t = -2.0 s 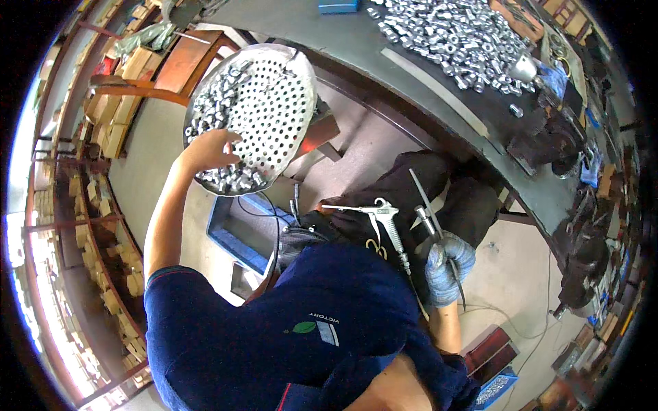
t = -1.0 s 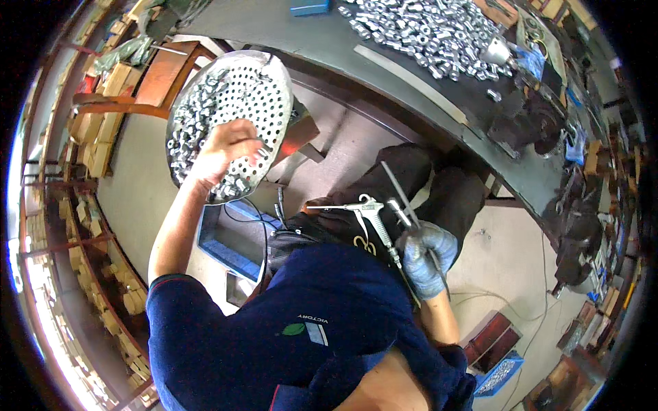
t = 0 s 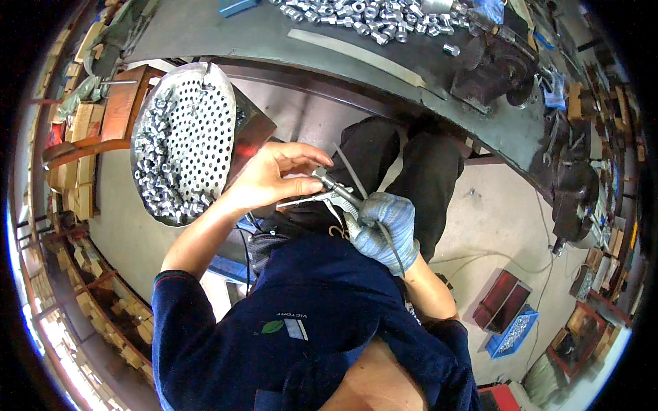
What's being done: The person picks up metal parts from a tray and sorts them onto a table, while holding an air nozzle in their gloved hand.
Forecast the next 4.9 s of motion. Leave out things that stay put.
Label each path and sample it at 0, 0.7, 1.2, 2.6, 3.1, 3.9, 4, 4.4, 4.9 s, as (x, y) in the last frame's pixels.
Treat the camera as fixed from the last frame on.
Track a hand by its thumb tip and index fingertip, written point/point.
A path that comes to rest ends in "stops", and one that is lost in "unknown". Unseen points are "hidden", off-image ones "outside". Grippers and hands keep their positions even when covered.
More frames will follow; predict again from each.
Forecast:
long thin metal file: (368, 200) (356, 213) (398, 195) (379, 195) (377, 199) (375, 200) (371, 202) (384, 200) (363, 217)
cylindrical metal plug gauge: (342, 192) (329, 217) (381, 193) (370, 198) (366, 200) (348, 193) (345, 196) (361, 192) (335, 218)
small silver metal fitting: (320, 175) (308, 156) (323, 60) hidden hidden hidden hidden hidden hidden
small silver metal fitting: hidden hidden hidden hidden (175, 163) (317, 175) (320, 183) (323, 165) (313, 158)
left hand: (320, 189)/(328, 169) (303, 164)/(311, 148) (330, 71)/(326, 57) (178, 176)/(175, 167) (183, 164)/(176, 165) (309, 161)/(323, 177) (320, 177)/(325, 179) (319, 179)/(323, 160) (314, 165)/(318, 152)
right hand: (339, 217)/(366, 225) (335, 244)/(362, 249) (382, 214)/(394, 225) (374, 221)/(383, 228) (372, 220)/(379, 230) (348, 220)/(373, 226) (344, 220)/(372, 227) (361, 214)/(381, 224) (341, 245)/(365, 246)

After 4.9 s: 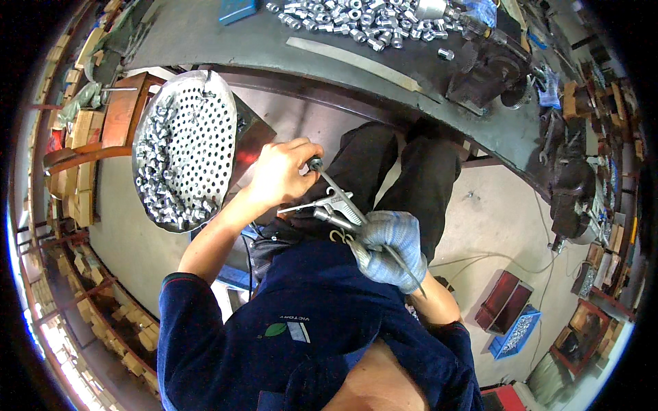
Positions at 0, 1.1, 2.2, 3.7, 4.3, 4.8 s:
long thin metal file: (363, 220) (380, 200) (368, 206) (359, 224) (355, 206) (382, 206)
cylindrical metal plug gauge: (336, 221) (368, 202) (349, 207) (334, 229) (329, 205) (361, 202)
small silver metal fitting: hidden hidden (255, 181) (305, 163) (325, 168) (312, 28)
left hand: (314, 170)/(318, 157) (236, 70)/(234, 57) (245, 181)/(255, 168) (302, 169)/(308, 154) (323, 177)/(326, 161) (316, 39)/(312, 25)
right hand: (342, 248)/(366, 248) (372, 225)/(383, 233) (353, 228)/(373, 235) (342, 256)/(369, 257) (334, 223)/(352, 231) (368, 227)/(380, 235)

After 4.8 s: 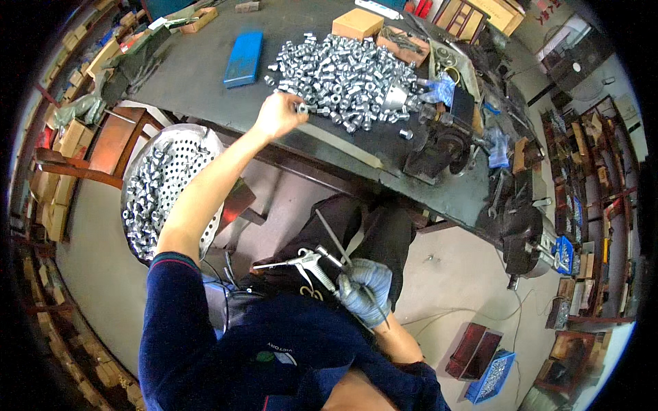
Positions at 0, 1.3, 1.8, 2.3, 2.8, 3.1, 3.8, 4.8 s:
long thin metal file: (349, 261) (343, 260) (341, 265) (337, 264) (340, 266) (333, 283) (347, 258) (332, 258)
cylindrical metal plug gauge: (331, 258) (335, 263) (325, 264) (316, 261) (318, 259) (310, 288) (328, 257) (324, 262)
small silver metal fitting: hidden (195, 243) (232, 238) (280, 241) (292, 244) (280, 229) (290, 145) hidden
left hand: (303, 118)/(301, 104) (199, 247)/(194, 243) (229, 229)/(228, 227) (272, 229)/(284, 240) (292, 252)/(294, 236) (282, 237)/(284, 224) (291, 153)/(292, 141) (158, 219)/(157, 208)
right hand: (337, 278)/(347, 284) (341, 279)/(348, 285) (329, 283)/(343, 288) (315, 282)/(337, 287) (319, 280)/(342, 287) (327, 314)/(335, 307) (334, 274)/(345, 281) (329, 281)/(337, 284)

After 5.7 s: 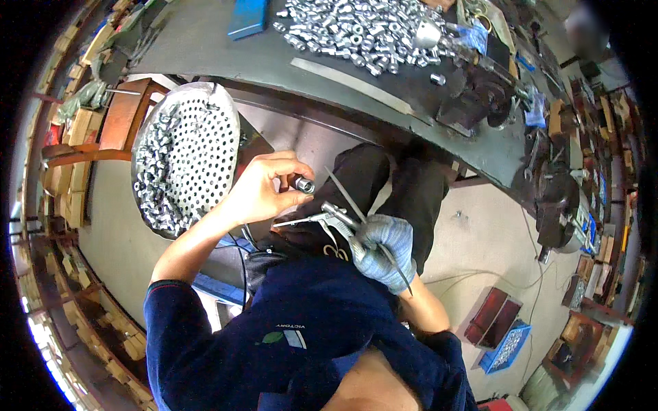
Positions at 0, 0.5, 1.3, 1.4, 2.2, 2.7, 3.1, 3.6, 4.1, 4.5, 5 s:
long thin metal file: (366, 222) (367, 218) (345, 215) (351, 213) (378, 215) (369, 214) (358, 215) (366, 215) (368, 218) stops
cylindrical metal plug gauge: (341, 216) (346, 212) (319, 213) (323, 204) (366, 215) (359, 213) (352, 215) (357, 213) (358, 217) (355, 218) (342, 211)
small silver metal fitting: (304, 185) (324, 195) (322, 184) (324, 178) hidden hidden hidden hidden hidden hidden hidden
small silver metal fitting: hidden hidden hidden hidden hidden hidden hidden hidden hidden (178, 117) (310, 194)
left hand: (303, 200)/(309, 181) (325, 209)/(331, 190) (317, 189)/(325, 176) (318, 183)/(325, 168) (251, 42)/(249, 35) (142, 155)/(135, 152) (159, 128)/(154, 131) (170, 120)/(164, 116) (187, 128)/(185, 121) (183, 126)/(182, 114) (293, 183)/(313, 185)
right hand: (342, 240)/(365, 245) (340, 232)/(366, 241) (326, 231)/(345, 240) (330, 225)/(349, 235) (370, 235)/(377, 241) (364, 230)/(373, 241) (357, 232)/(367, 244) (361, 231)/(372, 240) (362, 234)/(369, 244) (359, 237)/(369, 247) (342, 239)/(368, 243)

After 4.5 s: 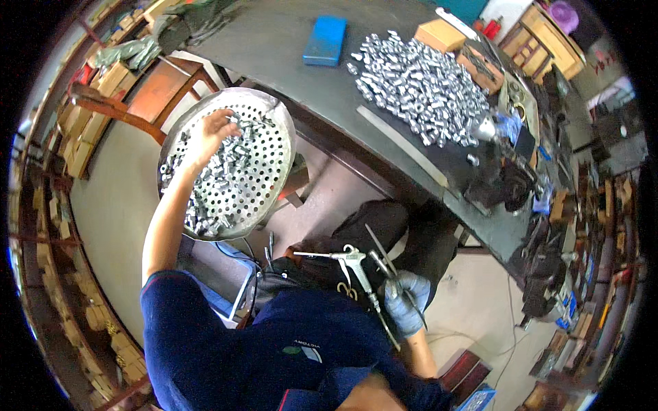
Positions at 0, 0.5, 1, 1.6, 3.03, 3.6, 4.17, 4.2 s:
long thin metal file: (394, 270) (398, 270) (389, 272) (394, 285) (406, 276) stops
cylindrical metal plug gauge: (381, 265) (378, 258) (370, 262) (371, 283) (393, 268) (384, 272) (391, 273) (392, 273)
small silver metal fitting: (230, 120) (350, 237) (354, 249) (335, 218) (349, 62) hidden hidden hidden
left hand: (233, 132)/(234, 119) (339, 223)/(354, 229) (357, 244)/(360, 241) (331, 222)/(341, 214) (349, 71)/(350, 60) (346, 174)/(366, 163) (324, 184)/(332, 174) (308, 172)/(316, 161)
right hand: (382, 283)/(387, 292) (372, 282)/(393, 289) (363, 281)/(382, 287) (374, 308)/(396, 312) (391, 287)/(397, 294) (383, 290)/(392, 299) (390, 291)/(399, 301) (390, 290)/(399, 300)

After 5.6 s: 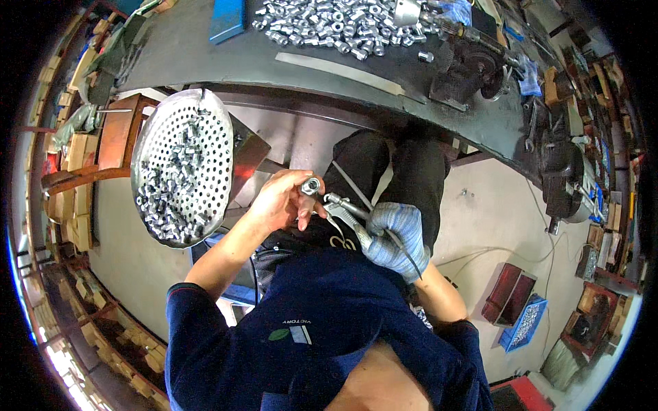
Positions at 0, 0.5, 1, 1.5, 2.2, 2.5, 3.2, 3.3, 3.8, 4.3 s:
long thin metal file: (374, 210) (370, 204) (374, 207) (373, 203) (351, 216) (339, 212) (367, 218) (371, 215) (365, 214) (365, 215)
cylindrical metal plug gauge: (347, 207) (346, 200) (348, 198) (349, 195) (323, 216) (313, 212) (345, 219) (349, 214) stops
small silver metal fitting: (311, 187) (322, 190) (326, 184) (325, 177) (303, 162) (299, 161) (286, 45) (287, 10) hidden hidden
left hand: (301, 167)/(317, 190) (313, 173)/(325, 189) (330, 196)/(336, 181) (327, 184)/(333, 173) (304, 170)/(306, 154) (301, 167)/(303, 154) (297, 52)/(292, 42) (295, 17)/(288, 5) (178, 110)/(179, 99) (200, 135)/(192, 132)
right hand: (348, 230)/(374, 235) (343, 227)/(370, 230) (349, 216)/(367, 224) (350, 214)/(369, 221) (334, 239)/(352, 243) (319, 237)/(344, 239) (349, 241)/(371, 246) (351, 239)/(372, 242) stops

